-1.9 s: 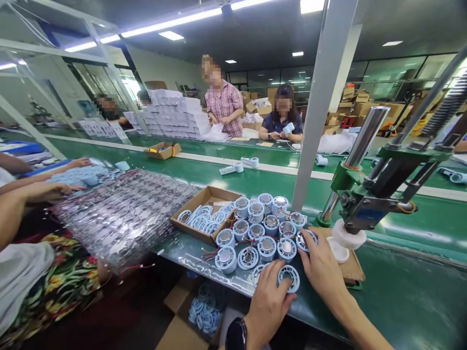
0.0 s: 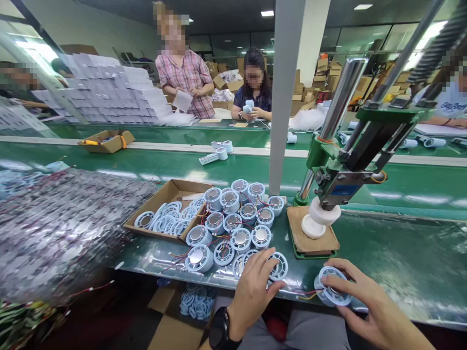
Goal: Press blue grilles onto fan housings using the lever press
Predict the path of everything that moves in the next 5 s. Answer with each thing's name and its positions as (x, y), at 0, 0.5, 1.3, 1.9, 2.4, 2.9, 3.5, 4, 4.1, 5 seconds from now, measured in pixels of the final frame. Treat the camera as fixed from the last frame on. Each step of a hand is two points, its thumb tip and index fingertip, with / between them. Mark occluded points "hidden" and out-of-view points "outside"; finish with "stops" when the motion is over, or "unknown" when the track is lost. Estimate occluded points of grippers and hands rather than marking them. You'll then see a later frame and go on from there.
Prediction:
press lever with red knob: (442, 78) (442, 78) (442, 78) (423, 94) (438, 87) (456, 79) (417, 107) stops
light blue fan housing with wires: (332, 287) (306, 282) (303, 280) (316, 222) (316, 222) (321, 226) (315, 226) (324, 222) (339, 220) (365, 233)
light blue fan housing with wires: (261, 236) (261, 236) (261, 236) (261, 236) (261, 236) (261, 236) (261, 236) (261, 236) (261, 236) (275, 247)
light blue ring grille: (276, 265) (305, 279) (302, 277) (315, 217) (315, 218) (322, 220) (316, 221) (326, 220) (340, 218) (368, 231)
light blue ring grille: (267, 264) (267, 264) (267, 264) (267, 264) (267, 264) (267, 264) (267, 264) (285, 278) (288, 276) (238, 270)
left hand: (281, 277)/(279, 263) (309, 290)/(307, 260) (304, 289)/(300, 259) (328, 230)/(321, 211) (327, 235)/(318, 204) (316, 239)/(308, 209) (255, 278)/(264, 265) (291, 290)/(291, 280) (298, 291)/(295, 276) (241, 281)/(211, 256)
right hand: (341, 296)/(318, 280) (311, 293)/(312, 259) (321, 295)/(308, 258) outside unknown

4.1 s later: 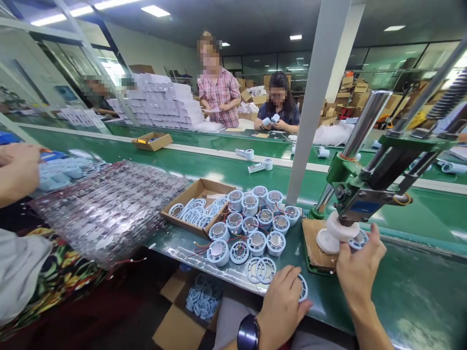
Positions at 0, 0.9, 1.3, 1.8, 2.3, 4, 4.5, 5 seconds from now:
press lever with red knob: (441, 134) (441, 134) (441, 134) (441, 134) (441, 134) (461, 125) (456, 131) (450, 138)
light blue fan housing with wires: (356, 239) (385, 259) stops
light blue fan housing with wires: (275, 242) (288, 256) (321, 286) (326, 294) (313, 288) (337, 237) (333, 241) (333, 241)
light blue ring grille: (358, 237) (389, 257) stops
light blue ring grille: (298, 288) (254, 267) (294, 279) (308, 268) (313, 285) (339, 233) (335, 236) (335, 236)
left hand: (307, 305)/(306, 289) (255, 279)/(233, 249) (292, 291)/(278, 249) (307, 280)/(297, 248) (304, 296)/(308, 262) (344, 246)/(340, 224) (282, 288)/(290, 269) (260, 250)/(259, 233)
right hand: (341, 236)/(368, 220) (284, 266)/(281, 251) (312, 290)/(313, 293) (321, 305)/(328, 276) (314, 309)/(323, 267) outside unknown

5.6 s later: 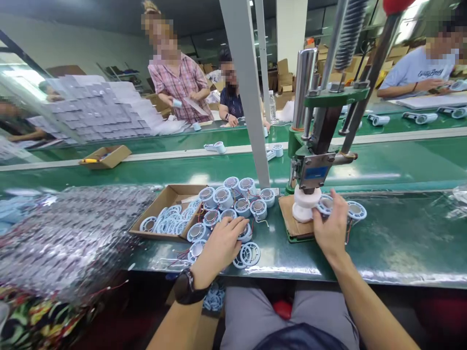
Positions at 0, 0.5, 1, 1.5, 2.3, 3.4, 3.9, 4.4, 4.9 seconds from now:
press lever with red knob: (369, 83) (369, 83) (369, 83) (369, 83) (369, 83) (385, 83) (380, 77) (374, 72) (374, 72)
light blue fan housing with wires: (325, 205) (360, 215) (370, 214) stops
light blue fan housing with wires: (244, 231) (276, 238) (279, 249) (286, 256) (281, 255) (303, 211) (301, 210) (301, 210) (305, 208)
light blue ring grille: (326, 202) (363, 212) (373, 212) stops
light blue ring grille: (250, 254) (261, 255) (253, 256) (284, 255) (281, 254) (304, 206) (302, 205) (302, 205) (307, 205)
light blue ring grille: (242, 257) (242, 257) (242, 257) (242, 257) (242, 257) (242, 257) (246, 256) (273, 243) (273, 243)
left hand: (236, 238)/(248, 221) (268, 232)/(262, 216) (254, 263)/(255, 244) (279, 265)/(298, 229) (278, 266)/(279, 231) (314, 215)/(308, 193) (259, 272)/(263, 253) (197, 259)/(197, 240) (197, 262)/(189, 251)
right hand: (315, 208)/(327, 190) (358, 215)/(356, 205) (272, 255)/(267, 253) (286, 264)/(285, 233) (288, 265)/(285, 236) outside unknown

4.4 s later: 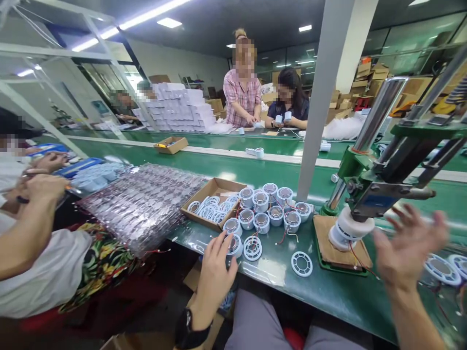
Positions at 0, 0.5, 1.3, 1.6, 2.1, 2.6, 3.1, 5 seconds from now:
light blue fan housing with wires: (341, 235) (350, 235) (413, 255) stops
light blue fan housing with wires: (233, 246) (228, 252) (295, 270) (313, 286) (346, 289) (316, 277) (312, 275) (346, 235)
light blue ring grille: (344, 230) (353, 232) (418, 252) stops
light blue ring grille: (301, 263) (301, 263) (301, 263) (310, 256) (298, 259) (315, 274) (312, 273) (348, 230)
left hand: (230, 252)/(233, 234) (230, 254)/(224, 241) (289, 267)/(291, 254) (290, 261)/(307, 255) (297, 279)/(301, 262) (310, 282)/(314, 249) (309, 285)/(310, 248) (272, 264)/(277, 250)
right hand: (370, 220)/(420, 199) (344, 228)/(393, 215) (327, 282)/(320, 258) (310, 292)/(301, 276) (336, 294)/(331, 280) (320, 291)/(324, 256) (313, 284)/(321, 251) unknown

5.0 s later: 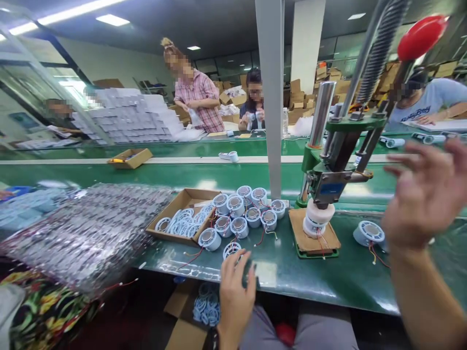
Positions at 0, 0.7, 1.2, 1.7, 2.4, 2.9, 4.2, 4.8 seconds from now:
light blue fan housing with wires: (314, 225) (341, 223) (360, 243) stops
light blue fan housing with wires: (239, 227) (239, 227) (239, 227) (238, 228) (282, 261) (309, 272) (297, 268) (297, 272)
light blue ring grille: (316, 220) (342, 220) (364, 241) stops
light blue ring grille: (233, 253) (260, 257) (253, 255) (259, 276) (260, 280) (274, 270) (295, 270) (296, 273)
light blue ring grille: (233, 256) (260, 261) (254, 258) (251, 248) stops
left hand: (251, 267)/(254, 252) (260, 263)/(261, 250) (259, 264)/(253, 247) (262, 281)/(265, 260) (262, 290)/(262, 262) (275, 280)/(275, 252) (285, 277)/(306, 248) (291, 282)/(297, 256)

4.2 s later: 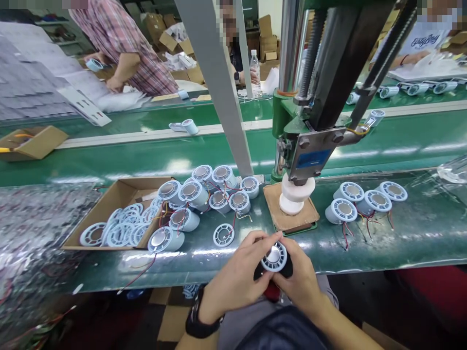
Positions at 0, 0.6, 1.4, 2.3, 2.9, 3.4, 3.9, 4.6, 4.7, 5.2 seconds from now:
press lever with red knob: (387, 53) (387, 53) (387, 53) (393, 11) (430, 19) outside outside stops
light blue fan housing with wires: (274, 258) (276, 260) (275, 257) (284, 201) (295, 205) (296, 212) (294, 204) (325, 192) (326, 195) (333, 195)
light blue fan housing with wires: (166, 240) (166, 240) (166, 240) (166, 240) (166, 240) (166, 240) (166, 240) (166, 238) (168, 237) (227, 254)
light blue ring grille: (274, 256) (275, 257) (273, 254) (285, 200) (298, 201) (298, 206) (296, 200) (327, 189) (329, 191) (337, 191)
light blue ring grille: (223, 234) (223, 234) (223, 234) (223, 234) (223, 234) (223, 234) (227, 234) (236, 248) stops
left hand: (263, 268)/(284, 233) (270, 268)/(275, 240) (276, 266)/(269, 240) (294, 208)/(284, 187) (305, 210)/(294, 183) (302, 222)/(292, 193) (234, 237)/(221, 223) (170, 256)/(172, 237) (164, 257)/(165, 237) (198, 274)/(209, 251)

